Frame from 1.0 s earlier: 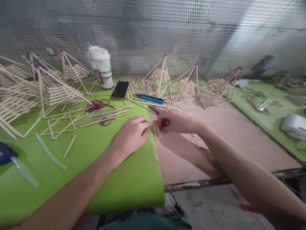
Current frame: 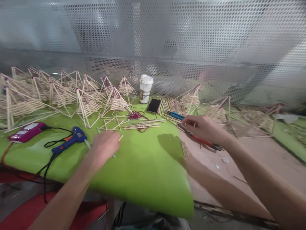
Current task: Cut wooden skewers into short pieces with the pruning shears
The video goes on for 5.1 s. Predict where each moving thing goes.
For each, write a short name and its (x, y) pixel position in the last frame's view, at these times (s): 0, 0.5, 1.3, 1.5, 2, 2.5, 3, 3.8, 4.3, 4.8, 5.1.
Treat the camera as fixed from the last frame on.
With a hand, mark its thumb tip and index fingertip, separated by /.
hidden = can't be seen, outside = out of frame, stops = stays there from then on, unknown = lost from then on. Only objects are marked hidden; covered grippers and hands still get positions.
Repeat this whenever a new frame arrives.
short wooden stick: (120, 139) (176, 145) (190, 137) (173, 122) (133, 104) (140, 108) (151, 113) (156, 117) (163, 125) hidden hidden
long wooden skewer: hidden hidden hidden hidden (149, 123) (164, 113) (162, 125) (166, 131) (173, 134) (171, 143) (172, 142)
left hand: (116, 143)/(113, 147) (174, 146)/(175, 151) (192, 141)/(187, 134) (174, 125)/(173, 129) (137, 103)/(138, 103) (144, 106)/(144, 105) (156, 112)/(155, 110) (162, 116)/(161, 117) (169, 124)/(168, 124) (172, 145)/(169, 154) (171, 144)/(166, 152)
right hand: (184, 125)/(183, 127) (179, 136)/(181, 140) (187, 132)/(190, 132) (173, 117)/(177, 119) (157, 128)/(156, 131) (172, 126)/(171, 130) (171, 135)/(169, 139) (167, 136)/(168, 142) (171, 135)/(174, 143) (175, 144)/(175, 152) (176, 142)/(185, 147)

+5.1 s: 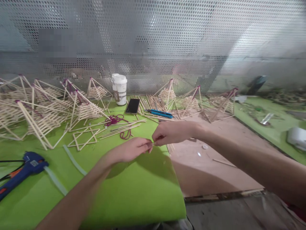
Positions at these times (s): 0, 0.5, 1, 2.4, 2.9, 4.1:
red-handled pruning shears: (190, 139) (190, 139) (179, 130) (141, 123) (145, 124) (153, 136)
long wooden skewer: (153, 143) (154, 138) (149, 113) (137, 106) (138, 108) (139, 132)
left hand: (153, 146)/(149, 155) (151, 141)/(147, 150) (142, 126)/(141, 136) (135, 119)/(135, 129) (134, 120)/(133, 130) (140, 134)/(139, 139)
right hand: (158, 143)/(167, 146) (160, 132)/(166, 136) (178, 132)/(178, 133) (151, 124)/(150, 128) (148, 131)/(157, 133) (161, 146)/(161, 149)

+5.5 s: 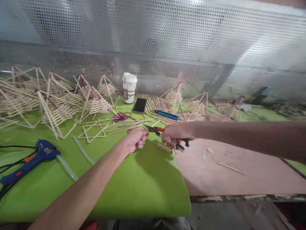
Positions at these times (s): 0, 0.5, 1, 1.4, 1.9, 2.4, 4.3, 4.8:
red-handled pruning shears: (164, 135) (165, 135) (166, 130) (169, 129) (169, 123) (154, 127) (157, 124) (157, 124)
bunch of short skewer pieces: (166, 148) (166, 148) (166, 148) (166, 148) (166, 148) (166, 148) (177, 147) (177, 147)
left hand: (147, 133)/(146, 136) (147, 134)/(147, 136) (148, 133)/(148, 136) (149, 132)/(149, 138) (149, 127)/(150, 134) (144, 117)/(144, 124) stops
right hand: (168, 144)/(168, 144) (168, 145)/(169, 142) (166, 143)/(168, 137) (168, 138)/(172, 135) (165, 125)/(169, 128) (150, 130)/(149, 123) (184, 146)/(180, 147) unknown

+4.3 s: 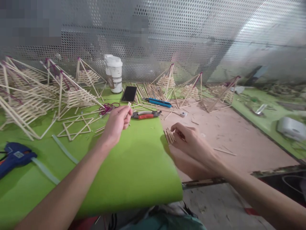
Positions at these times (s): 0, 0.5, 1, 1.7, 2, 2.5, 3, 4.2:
short wooden stick: (129, 107) (129, 107) (134, 122) (134, 123) (136, 122) (136, 120) (137, 123) (136, 124)
long wooden skewer: hidden hidden (142, 189) (143, 114) (142, 116) (143, 114) (142, 118) (143, 118)
short skewer piece: (130, 107) (130, 107) (136, 123) (136, 123) (137, 123) (137, 121) (138, 123) (138, 124)
left hand: (131, 108)/(131, 116) (131, 108)/(132, 116) (141, 115)/(144, 123) (142, 118)/(144, 124) (142, 117)/(144, 124) (142, 117)/(145, 123) (143, 119)/(145, 125) (145, 120)/(146, 125)

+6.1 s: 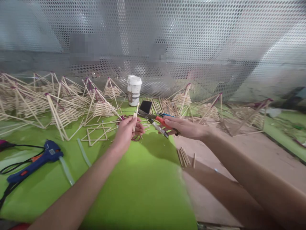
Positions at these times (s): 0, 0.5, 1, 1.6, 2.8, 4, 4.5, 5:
red-handled pruning shears: hidden (160, 125) (160, 126) (162, 127) (157, 145) (156, 122) stops
short wooden stick: (134, 123) (135, 124) hidden hidden hidden (141, 126) (139, 126) (151, 138)
long wooden skewer: (137, 114) (137, 116) (141, 116) (143, 118) hidden hidden hidden hidden
short skewer piece: (135, 123) (135, 125) hidden hidden hidden (143, 126) (141, 126) (153, 139)
left hand: (138, 120)/(141, 122) (138, 123)/(141, 124) (139, 125)/(142, 127) (140, 125)/(142, 129) (143, 138)/(140, 141) (145, 125)/(148, 126) (143, 124)/(146, 125) (157, 135)/(160, 139)

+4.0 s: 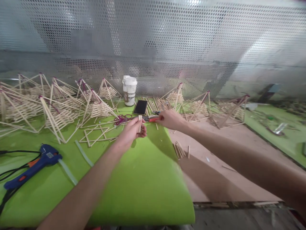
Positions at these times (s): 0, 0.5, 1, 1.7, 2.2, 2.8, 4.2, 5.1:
short wooden stick: (139, 124) (137, 124) (149, 134) hidden hidden (136, 128) stops
short skewer piece: (141, 124) (139, 124) (151, 135) hidden hidden (137, 128) stops
left hand: (142, 123)/(146, 124) (140, 122)/(143, 122) (155, 131)/(157, 135) (159, 136)/(159, 139) (165, 139)/(166, 140) (142, 122)/(146, 121) (140, 121)/(148, 119) (140, 121)/(147, 120)
right hand: (156, 120)/(161, 122) (158, 129)/(159, 131) (151, 124)/(154, 127) (200, 150)/(204, 148) (156, 132)/(158, 135) (153, 127)/(154, 130) (196, 152)/(206, 156) (176, 147)/(185, 148)

